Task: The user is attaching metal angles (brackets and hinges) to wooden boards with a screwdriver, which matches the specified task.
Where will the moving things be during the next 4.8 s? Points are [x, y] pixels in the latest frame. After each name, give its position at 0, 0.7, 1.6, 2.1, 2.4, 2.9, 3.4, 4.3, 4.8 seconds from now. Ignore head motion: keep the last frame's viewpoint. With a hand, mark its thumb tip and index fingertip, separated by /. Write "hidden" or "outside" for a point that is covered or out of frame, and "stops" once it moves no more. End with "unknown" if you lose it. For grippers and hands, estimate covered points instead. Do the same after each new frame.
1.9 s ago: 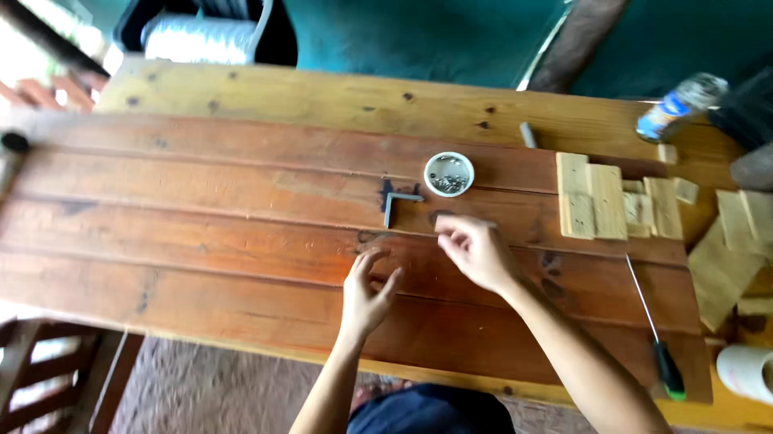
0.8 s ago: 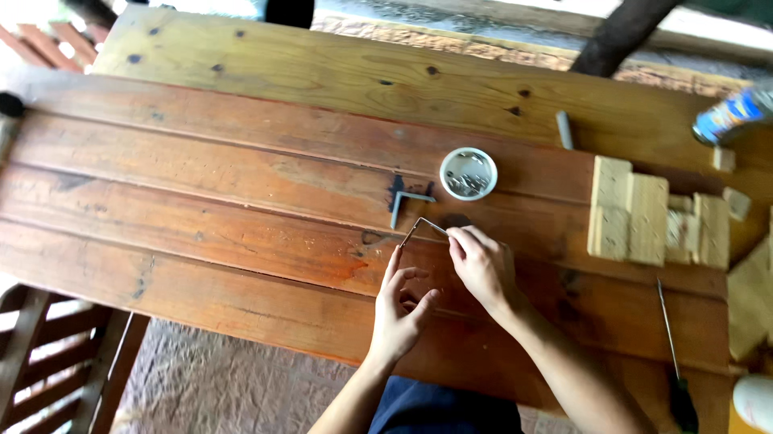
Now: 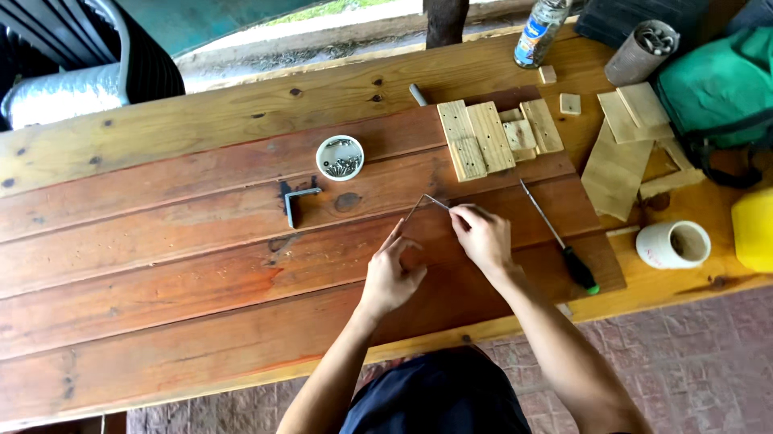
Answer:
metal L-bracket: [426, 199] [433, 194] [431, 203] [431, 203] [431, 203] [425, 199] [418, 223] [448, 229] [451, 230]
small drilled wooden board: [469, 158] [469, 158] [456, 211] [435, 238] [436, 231] [430, 228] [430, 228] [440, 235] [440, 234]
left hand: [426, 270]/[424, 251] [434, 208]/[428, 196] [449, 230]/[453, 184] [424, 264]/[414, 237] [429, 255]/[418, 235] [412, 217]/[409, 213] [406, 212]/[407, 205] [426, 247]/[421, 223] [425, 244]/[424, 226]
right hand: [452, 216]/[449, 216] [479, 195]/[478, 188] [473, 206]/[469, 183] [450, 239]/[446, 221] [458, 229]/[457, 214] [452, 203]/[445, 197] [436, 236]/[433, 223] [461, 230]/[462, 218] [457, 229]/[457, 220]

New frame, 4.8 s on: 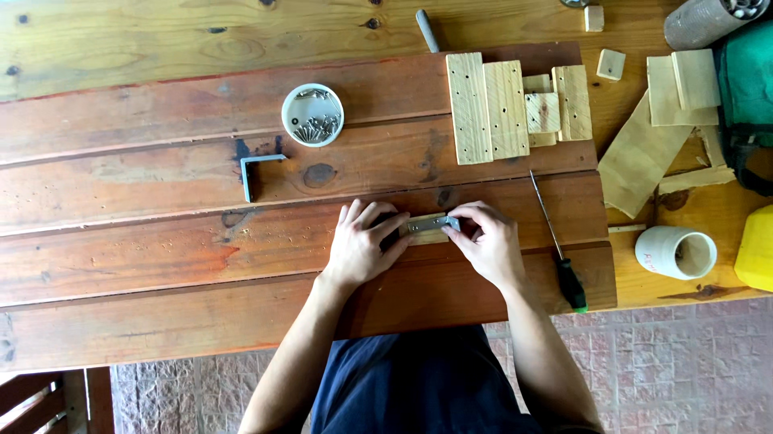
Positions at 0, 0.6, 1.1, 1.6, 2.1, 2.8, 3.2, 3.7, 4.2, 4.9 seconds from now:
small silver screw: hidden hidden hidden hidden hidden hidden hidden [313, 122] [446, 198] [432, 218]
left hand: [407, 238]/[408, 217] [406, 229]/[409, 217] [406, 230]/[407, 216] [405, 231]/[407, 216] [405, 232]/[407, 218] [364, 191]/[362, 183] [355, 186]/[359, 188] [368, 190]/[369, 190] [425, 234]/[427, 227] [422, 223]/[423, 220]
right hand: [447, 226]/[449, 217] [445, 226]/[450, 216] [447, 224]/[451, 214] [447, 225]/[451, 214] [446, 226]/[449, 213] [398, 179]/[393, 172] [311, 121]/[301, 118] [323, 127]/[321, 123] [451, 196]/[451, 193] [440, 220]/[435, 217]

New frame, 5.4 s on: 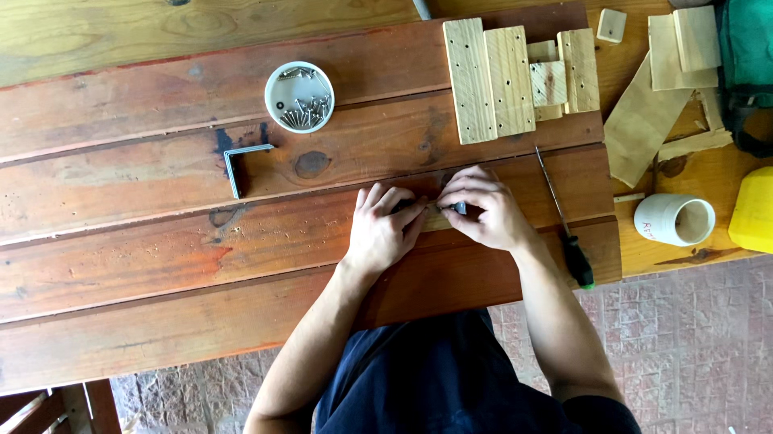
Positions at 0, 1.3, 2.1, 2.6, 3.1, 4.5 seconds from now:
metal L-bracket: [454, 207] [462, 223] [515, 213] [519, 197] [442, 198] [448, 199]
small drilled wooden board: [435, 219] [439, 233] [489, 216] [494, 202] [417, 202] [424, 203]
screwdriver with black and green handle: [566, 229] [566, 229] [566, 229] [559, 237] [519, 262] [502, 260]
small silver screw: [434, 206] [452, 222] [505, 212] [469, 208] [433, 204] [437, 205]
left hand: [422, 208]/[424, 207] [436, 226]/[438, 214] [493, 220]/[498, 205] [501, 204]/[502, 188] [425, 209]/[426, 194] [427, 208]/[430, 192]
right hand: [443, 210]/[440, 205] [452, 251]/[457, 213] [545, 263]/[549, 255] [583, 256]/[596, 243] [537, 283]/[539, 273] [515, 278]/[514, 268]

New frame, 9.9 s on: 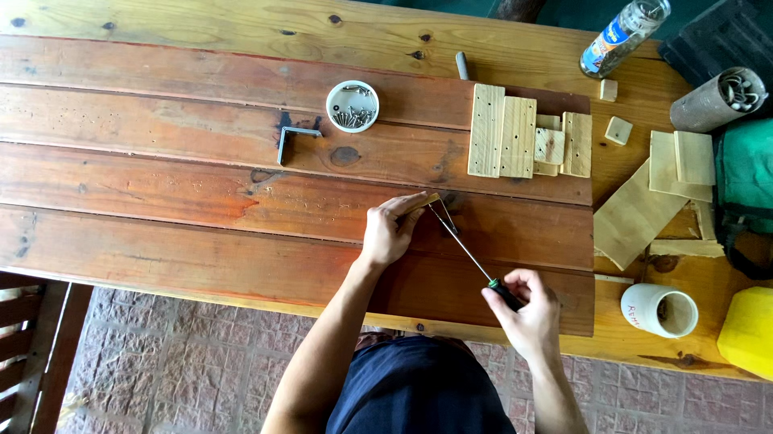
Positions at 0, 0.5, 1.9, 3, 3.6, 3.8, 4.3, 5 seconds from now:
metal L-bracket: [440, 203] [439, 200] [440, 201] [439, 198] [437, 195] [438, 194] [474, 197] [476, 218]
small drilled wooden board: [420, 204] [422, 202] [422, 201] [421, 200] [419, 197] [420, 197] [464, 208] [455, 229]
screwdriver with black and green handle: [488, 277] [482, 280] [483, 277] [468, 276] [467, 275] [469, 277] [562, 267] [560, 269]
small silver screw: [430, 205] [429, 204] [430, 204] [429, 203] [426, 201] [438, 200] [466, 198] [466, 219]
left hand: [422, 209]/[430, 195] [425, 206]/[431, 191] [426, 206]/[431, 191] [422, 204]/[429, 190] [422, 202]/[426, 184] [420, 202]/[425, 185] [457, 205]/[457, 191] [454, 234]/[455, 204]
right hand: [487, 290]/[500, 282] [478, 289]/[497, 277] [478, 286]/[496, 281] [477, 286]/[470, 276] [476, 277]/[459, 271] [480, 287]/[467, 280] [558, 278]/[566, 265] [475, 220]/[470, 202]

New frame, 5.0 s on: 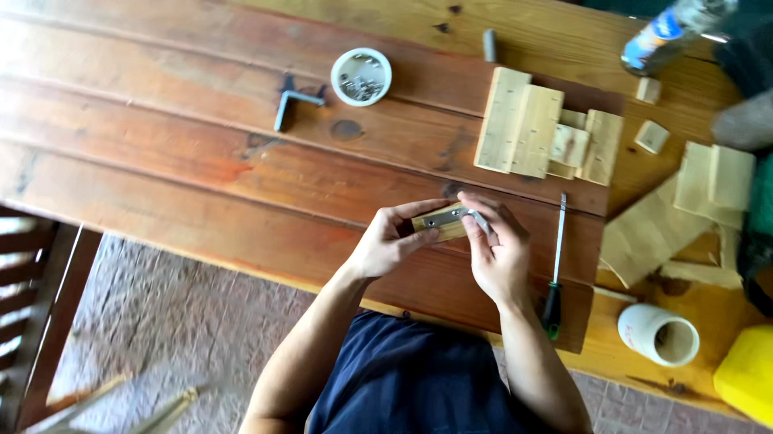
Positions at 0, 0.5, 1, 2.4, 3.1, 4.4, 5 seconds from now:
metal L-bracket: [466, 215] [410, 202] [368, 159] [473, 189] [480, 194] [469, 189] [412, 166]
small drilled wooden board: [442, 223] [388, 199] [349, 149] [449, 193] [454, 198] [448, 187] [388, 172]
screwdriver with black and green handle: [554, 280] [554, 280] [554, 280] [554, 280] [554, 280] [558, 299] [440, 268]
small silver screw: [455, 215] hidden hidden [459, 192] hidden hidden hidden
small silver screw: hidden hidden [365, 85] [435, 196] [453, 210] hidden [385, 190]
left hand: [441, 228]/[447, 196] [377, 205]/[377, 184] [335, 156]/[338, 147] [433, 207]/[434, 191] [438, 213]/[440, 198] [426, 198]/[436, 184] [377, 190]/[376, 167]
right hand: [464, 217]/[462, 197] [417, 206]/[405, 197] [368, 97]/[364, 87] [436, 203]/[434, 201] [449, 208]/[451, 212] [569, 318]/[571, 296] [446, 285]/[439, 267]

